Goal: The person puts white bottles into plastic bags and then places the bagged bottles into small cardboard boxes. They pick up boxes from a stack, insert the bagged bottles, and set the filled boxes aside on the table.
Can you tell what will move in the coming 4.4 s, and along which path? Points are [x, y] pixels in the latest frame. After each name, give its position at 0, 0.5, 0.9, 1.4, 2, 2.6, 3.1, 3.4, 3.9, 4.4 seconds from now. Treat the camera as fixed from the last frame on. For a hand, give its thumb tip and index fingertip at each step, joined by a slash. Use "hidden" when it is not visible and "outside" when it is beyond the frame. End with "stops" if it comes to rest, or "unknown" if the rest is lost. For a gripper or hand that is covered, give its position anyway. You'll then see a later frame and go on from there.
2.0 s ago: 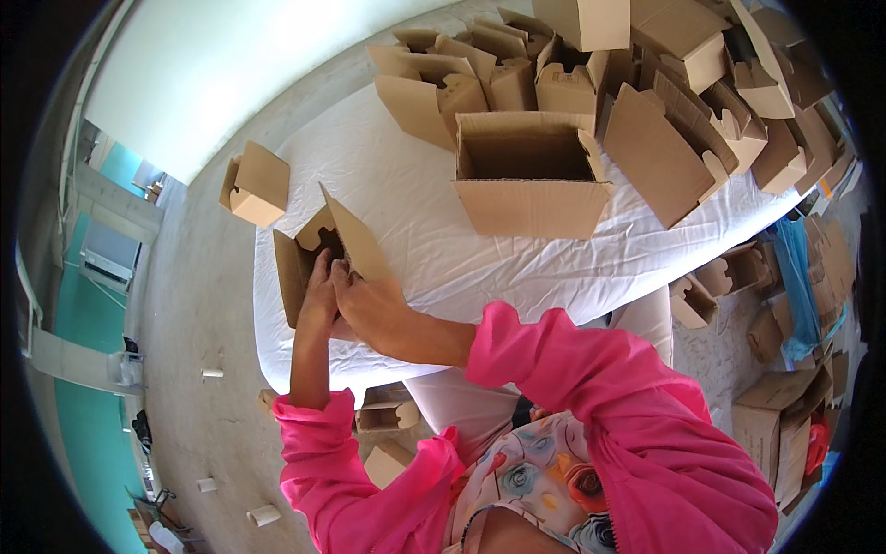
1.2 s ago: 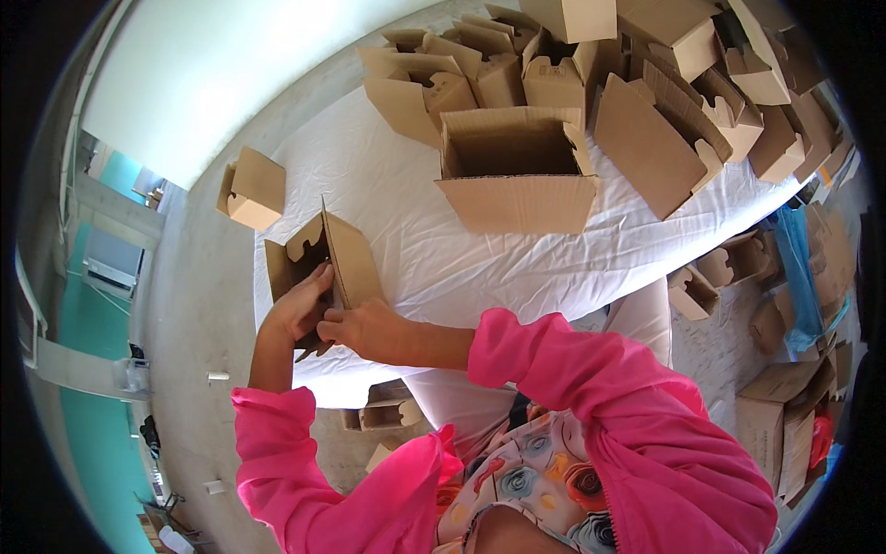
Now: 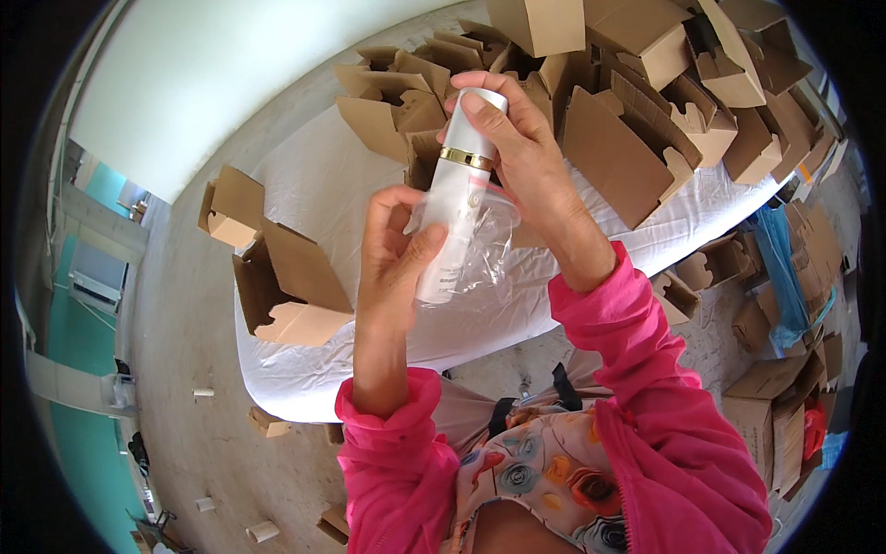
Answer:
small brown cardboard box: [485, 191] [485, 191] [485, 191] [485, 191] [485, 191] [485, 191] [485, 191] [483, 197] [484, 222] [486, 215]
white bottle with gold band: [458, 194] [448, 174] [459, 166] [416, 208] [444, 230] [466, 216] [519, 129] [513, 120] [489, 218] [500, 226]
clear zip bag with red seal: [468, 247] [417, 186] [426, 162] [405, 213] [414, 212] [446, 188] [495, 99] [487, 96] [466, 187] [488, 202]
left hand: [444, 233]/[422, 195] [373, 136]/[367, 118] [360, 157]/[342, 116] [314, 167]/[318, 160] [349, 147]/[347, 159] [392, 125]/[393, 132] [426, 168]/[421, 156] [452, 222]/[452, 205] [459, 253]/[462, 246] [456, 254]/[443, 251]
right hand: [469, 95]/[452, 86] [429, 171]/[441, 110] [434, 180]/[465, 97] [460, 185]/[466, 157] [438, 183]/[440, 168] [481, 165]/[486, 156] [566, 29]/[569, 36] [549, 39]/[541, 33] [472, 170]/[483, 166] [569, 227]/[577, 167]

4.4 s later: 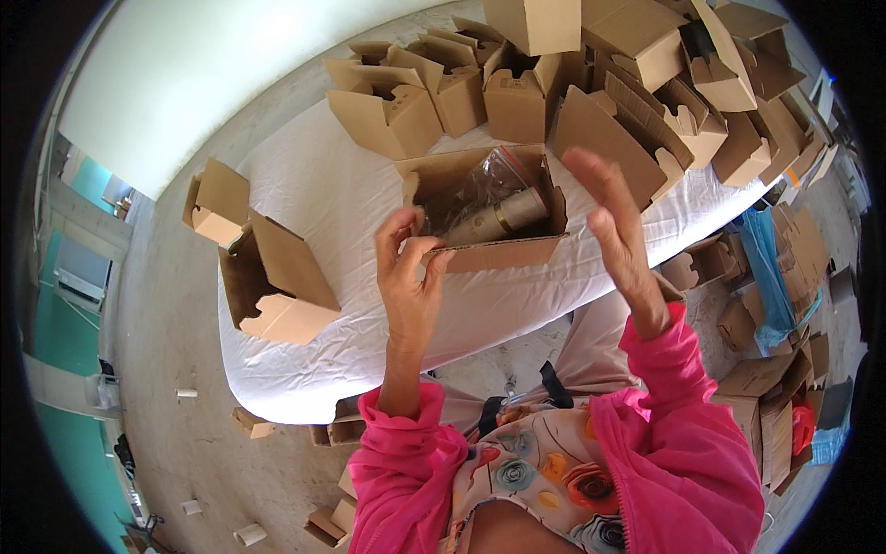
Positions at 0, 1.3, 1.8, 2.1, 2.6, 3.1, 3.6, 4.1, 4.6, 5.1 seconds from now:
small brown cardboard box: [483, 209] [486, 218] [498, 143] [489, 145] [496, 125] stops
small brown cardboard box: [277, 280] [277, 280] [277, 280] [268, 284] [380, 240] [407, 225] [424, 232] [461, 197] [450, 212] [460, 210]
small brown cardboard box: [217, 202] [217, 202] [217, 202] [217, 202] [217, 202] [207, 199] [218, 201] [304, 240] [314, 270] [306, 284]
left hand: [451, 249]/[437, 245] [445, 217]/[444, 203] [312, 279]/[277, 261] [300, 301]/[272, 288] [381, 308]/[365, 306] [224, 215]/[197, 205] [220, 210]/[208, 213] [273, 295]/[265, 304] [286, 284]/[291, 271] [335, 294]/[335, 277]
right hand: [568, 223]/[576, 164] [532, 247]/[528, 189] [528, 182]/[546, 133] [519, 155]/[543, 115] [418, 279]/[393, 246] [444, 260]/[435, 251] [450, 261]/[435, 241] [506, 228]/[486, 214] [467, 254]/[454, 208] [349, 325]/[318, 303]

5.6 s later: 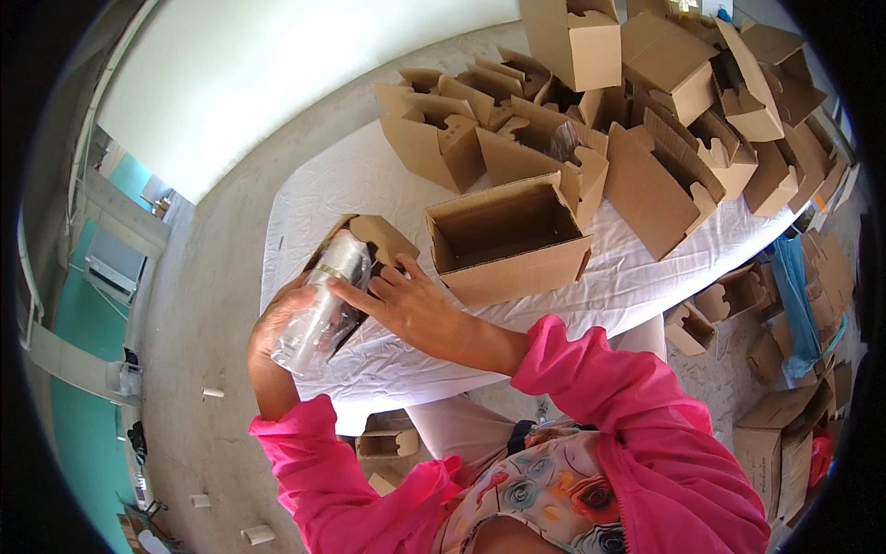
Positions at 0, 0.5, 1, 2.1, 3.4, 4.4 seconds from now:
small brown cardboard box: [507, 238] [507, 238] [507, 238] [526, 266] [527, 249] [478, 113]
small brown cardboard box: [367, 263] [364, 276] [368, 295] [368, 295] [368, 295] [433, 270]
white bottle in clear zip bag: [323, 302] [284, 298] [533, 145] [451, 112] stops
left hand: [309, 287]/[332, 276] [270, 305]/[267, 279] [467, 274]/[433, 233] [489, 311]/[475, 314] [375, 320]/[344, 294] [461, 305]/[457, 296]
right hand: [380, 304]/[335, 277] [349, 289]/[342, 241] [492, 198]/[510, 125] [573, 289]/[580, 255] [577, 297]/[587, 235] [477, 231]/[473, 188]

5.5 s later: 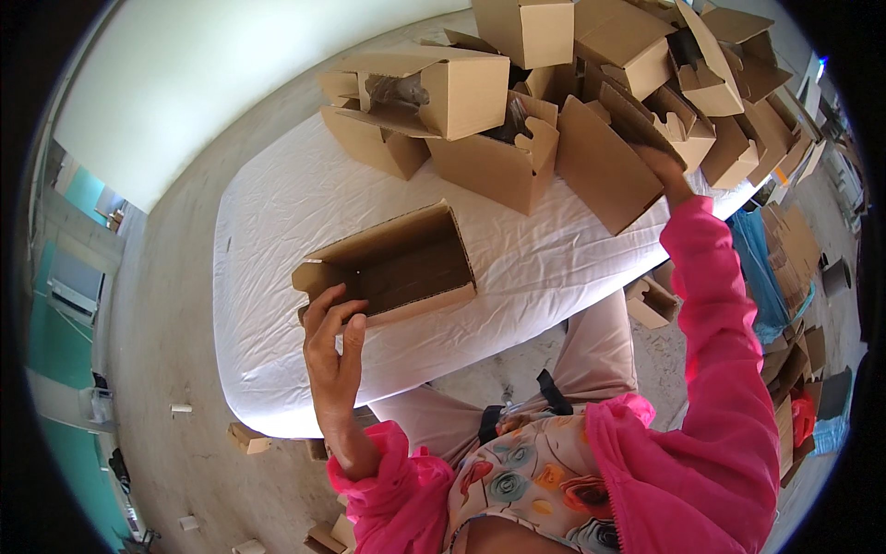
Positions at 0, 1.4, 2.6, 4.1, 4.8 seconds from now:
small brown cardboard box: [389, 267] [390, 265] [393, 275] [404, 273] [266, 262]
small brown cardboard box: [615, 159] [630, 191] [632, 183] stops
white bottle in clear zip bag: hidden [629, 87] [421, 260] hidden hidden
left hand: [363, 317]/[360, 307] [360, 297]/[361, 293] [387, 325]/[371, 318] [386, 304]/[371, 269] [275, 302]/[236, 278]
right hand: [611, 144]/[598, 142] [631, 99]/[624, 48] [448, 271]/[446, 230] [454, 246]/[449, 221] [440, 260]/[441, 234]

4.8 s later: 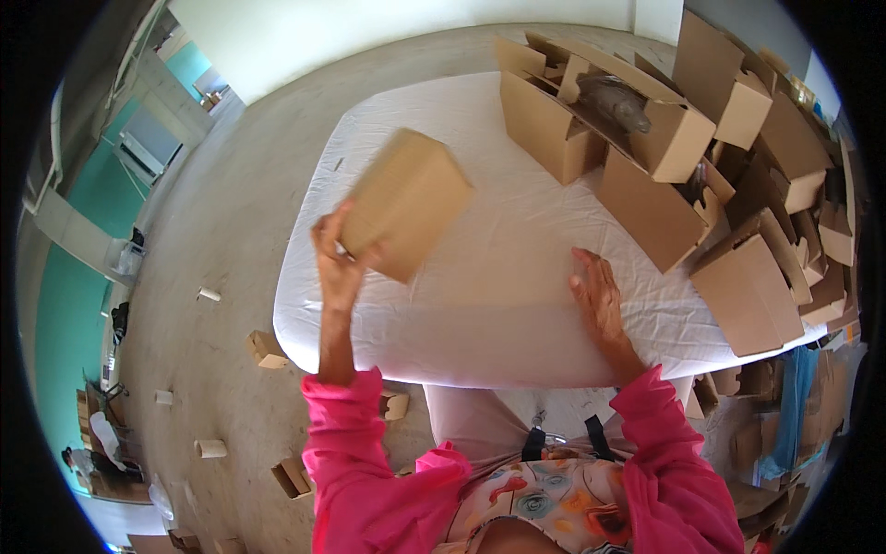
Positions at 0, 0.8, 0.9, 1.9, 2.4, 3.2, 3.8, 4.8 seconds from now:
small brown cardboard box: [633, 108] [633, 108] [633, 108] [649, 117] [668, 124] [630, 104] [654, 83] [763, 143]
small brown cardboard box: [403, 205] [339, 157] [338, 156] [339, 148] stops
small brown cardboard box: [749, 288] [749, 288] [749, 288] [749, 288] [750, 310] [558, 296] [555, 296] [544, 293]
white bottle in clear zip bag: [613, 102] [613, 102] [613, 102] [633, 105] [644, 108] hidden hidden hidden
left hand: [384, 247]/[352, 205] [342, 167]/[309, 146] [337, 167]/[301, 147] [583, 149]/[596, 113] [656, 343]/[672, 306] [526, 350]/[514, 339] [525, 351]/[509, 337] [510, 341]/[499, 318]
right hand: [572, 278]/[580, 253] [564, 298]/[570, 273] [561, 296]/[566, 270] [698, 154]/[729, 119] [765, 374]/[770, 364] [590, 78]/[604, 90] [634, 80]/[627, 66] [746, 184]/[750, 147]

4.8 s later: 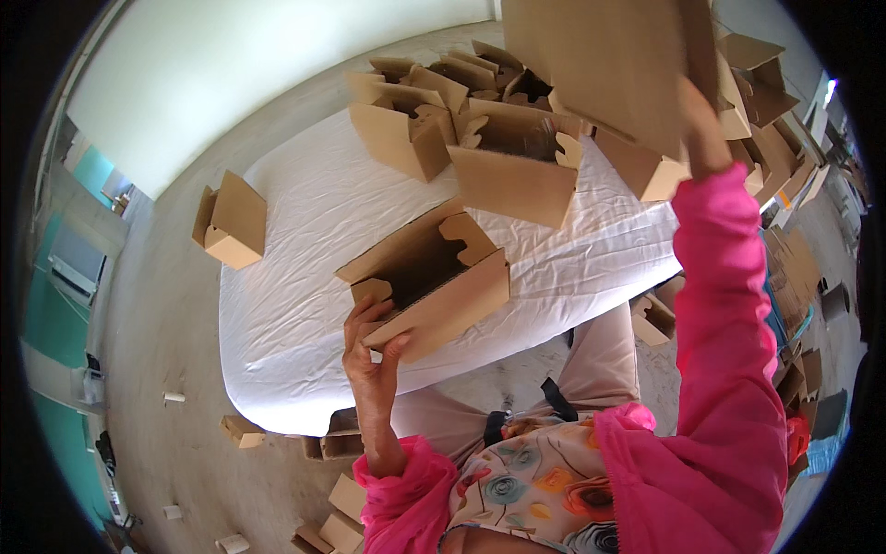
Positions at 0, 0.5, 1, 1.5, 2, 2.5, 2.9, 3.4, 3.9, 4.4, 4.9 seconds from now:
small brown cardboard box: [609, 69] [641, 185] [636, 161] [616, 150] [613, 159] stops
small brown cardboard box: [426, 281] [440, 276] [440, 276] [440, 276] [440, 276] [451, 301] [441, 316] [453, 284] [435, 287] [433, 278] [436, 288]
white bottle in clear zip bag: hidden hidden [620, 147] [638, 147] [653, 164] [434, 216] [400, 282] [434, 288] [425, 301] hidden hidden
left hand: [411, 333]/[393, 316] [423, 338]/[340, 329] [626, 230]/[633, 209] [599, 220]/[605, 211] [462, 294]/[458, 278] [431, 306]/[414, 319] [424, 335]/[394, 311] [423, 332]/[395, 324] [414, 333]/[394, 320] [406, 322]/[356, 294] [385, 304]/[353, 270]
right hand: [602, 113]/[598, 78] [629, 208]/[630, 198] [612, 180]/[606, 182] [642, 127]/[619, 134] [683, 159]/[640, 147] [446, 272]/[424, 235] [455, 282]/[440, 256] [472, 270]/[454, 265] [444, 279]/[417, 240] [500, 273]/[498, 250] [483, 256]/[481, 223]

